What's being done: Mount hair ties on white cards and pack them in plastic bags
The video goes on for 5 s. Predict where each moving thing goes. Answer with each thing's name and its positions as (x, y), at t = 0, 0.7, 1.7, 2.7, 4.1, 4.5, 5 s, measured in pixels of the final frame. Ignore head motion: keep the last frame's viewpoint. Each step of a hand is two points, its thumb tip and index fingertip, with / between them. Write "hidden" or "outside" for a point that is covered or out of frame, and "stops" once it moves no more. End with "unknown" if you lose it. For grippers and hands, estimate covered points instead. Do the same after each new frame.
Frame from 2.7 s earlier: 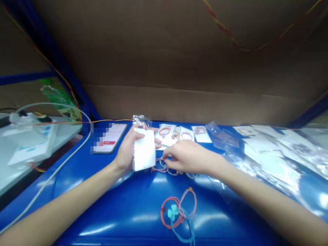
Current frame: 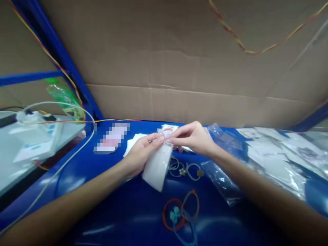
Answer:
clear plastic bag with white card: (157, 166) (161, 158) (163, 155) (164, 155) (167, 161) (166, 157) (165, 166)
thin pink hair tie: (167, 139) (160, 134) (159, 133) (161, 135) (164, 145) (164, 152) (165, 164)
left hand: (166, 139)/(166, 143) (163, 135)/(163, 136) (164, 139)/(165, 139) (162, 136)/(160, 130) (162, 142)/(162, 140) stops
right hand: (167, 143)/(168, 143) (167, 142)/(161, 136) (168, 139)/(168, 140) (167, 136)/(170, 137) (167, 148)/(167, 148) (166, 152)/(164, 142) (166, 155)/(164, 151)

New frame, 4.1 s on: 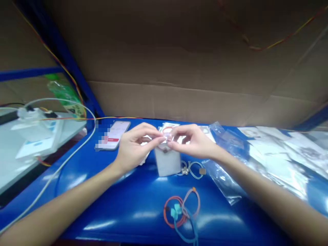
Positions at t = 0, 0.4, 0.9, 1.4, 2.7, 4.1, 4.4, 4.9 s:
clear plastic bag with white card: (168, 159) (167, 155) (167, 164) (170, 163) (166, 144) (167, 147) (168, 143) (186, 124)
thin pink hair tie: (165, 143) (165, 150) (166, 162) (167, 160) (164, 143) (165, 145) (166, 140) (185, 122)
left hand: (164, 139)/(163, 138) (163, 137)/(160, 135) (166, 137)/(162, 136) (164, 134)/(160, 134) (161, 131)/(160, 127) (161, 131)/(156, 131) (158, 128)/(153, 128) (166, 146)/(165, 145)
right hand: (168, 146)/(168, 145) (168, 150)/(165, 140) (168, 153)/(165, 148) (168, 149)/(168, 146) (172, 131)/(171, 130) (170, 133)/(171, 133) (174, 128)/(172, 128) (192, 112)/(192, 116)

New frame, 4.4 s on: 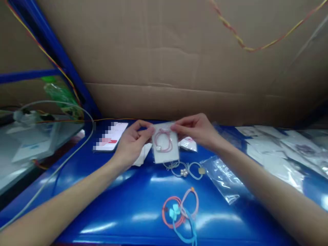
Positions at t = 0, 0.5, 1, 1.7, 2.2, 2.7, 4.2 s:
clear plastic bag with white card: (166, 143) (184, 124) (180, 134) stops
thin pink hair tie: (163, 141) (183, 123) (179, 131) stops
red hair tie: (173, 212) (173, 212) (173, 212) (173, 212) (173, 212) (170, 188) (167, 186)
blue hair tie with flower: (184, 226) (184, 226) (184, 226) (184, 226) (184, 226) (181, 188) (177, 187)
pale pink hair tie with orange bead: (190, 203) (190, 203) (190, 203) (190, 203) (190, 203) (183, 173) (179, 173)
clear plastic bag: (220, 180) (220, 180) (220, 180) (220, 180) (220, 180) (220, 180) (191, 154)
left hand: (155, 128)/(151, 129) (164, 147)/(163, 145) (170, 160)/(170, 161) (174, 173)/(176, 149) (185, 230)/(199, 196) (178, 182)/(185, 179) (179, 163)/(176, 151)
right hand: (171, 129)/(170, 128) (190, 113)/(190, 116) (186, 126)/(187, 125) (176, 170)/(173, 136) (189, 152)/(186, 135) (206, 163)/(205, 155) (194, 137)/(196, 139)

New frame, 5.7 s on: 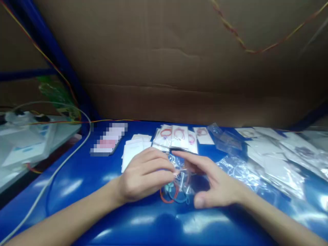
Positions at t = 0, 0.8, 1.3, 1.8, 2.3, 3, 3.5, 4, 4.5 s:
clear plastic bag: (182, 171) (189, 172) (186, 166) (185, 164) (182, 162) (182, 162) (184, 162) (185, 163) (187, 157)
white card: (132, 154) (132, 154) (132, 154) (132, 154) (132, 154) (134, 156) (143, 151) (157, 143) (158, 135)
left hand: (171, 180)/(179, 181) (173, 177)/(185, 175) (179, 173)/(179, 165) (176, 159)/(174, 163) (148, 138)/(143, 139) (137, 164)/(137, 142) unknown
right hand: (188, 208)/(175, 153) (184, 189)/(177, 156) (183, 172)/(182, 145) (181, 174)/(181, 144) (184, 171)/(183, 143) (183, 172)/(183, 144) (184, 171)/(183, 143) (184, 172)/(182, 144) (187, 167)/(186, 140)

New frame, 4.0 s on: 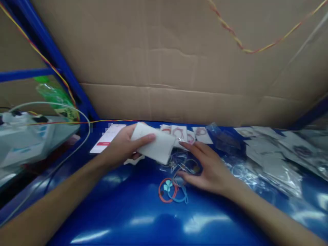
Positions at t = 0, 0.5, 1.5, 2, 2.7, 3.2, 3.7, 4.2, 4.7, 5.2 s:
clear plastic bag: (183, 163) (185, 157) (190, 163) (192, 166) (194, 169) (193, 170) (189, 166) (189, 167) (190, 168) (189, 171)
white card: (154, 143) (155, 134) (161, 160) (164, 162) (171, 166) (177, 170) (182, 163) (182, 164) (186, 166) (189, 171)
left hand: (156, 137)/(150, 137) (155, 134)/(151, 128) (164, 166)/(168, 164) (165, 168)/(170, 166) (159, 164)/(173, 167) (163, 170)/(180, 164) (165, 164)/(168, 161) (167, 167)/(171, 167) (167, 172)/(173, 169) (170, 178)/(171, 183)
right hand: (182, 172)/(181, 144) (185, 166)/(185, 139) (189, 176)/(181, 146) (189, 180)/(180, 147) (184, 189)/(177, 151) (180, 197)/(173, 157) (182, 188)/(177, 154) (182, 193)/(176, 156) (180, 193)/(176, 155) (179, 194)/(175, 157)

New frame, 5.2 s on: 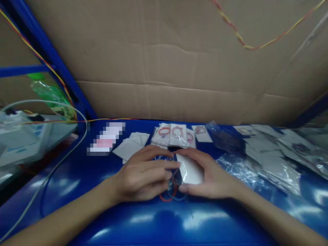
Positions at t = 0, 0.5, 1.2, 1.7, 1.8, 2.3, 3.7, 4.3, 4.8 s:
clear plastic bag: (189, 170) (187, 163) (183, 164) (169, 139) (170, 139) (175, 145) (177, 168) (178, 186) (155, 189)
white card: (190, 170) (189, 163) (184, 165) (174, 142) (174, 141) (179, 148) (178, 170) (178, 188) (156, 191)
light blue hair tie with brown charm: hidden hidden hidden (190, 166) (191, 165) (206, 155) (175, 147) (171, 160) (170, 161)
left hand: (170, 177)/(171, 183) (164, 159)/(169, 159) (165, 159)/(168, 159) (147, 133)/(144, 129) (148, 134)/(145, 130) (152, 136)/(151, 134) (164, 159)/(166, 160) (163, 165)/(168, 167) (168, 165)/(169, 164)
right hand: (179, 194)/(174, 156) (181, 183)/(178, 146) (192, 170)/(178, 148) (198, 169)/(189, 167) (202, 175)/(191, 168) (201, 156)/(202, 160) (183, 152)/(179, 150) (180, 164)/(179, 165) (179, 162)/(172, 166)

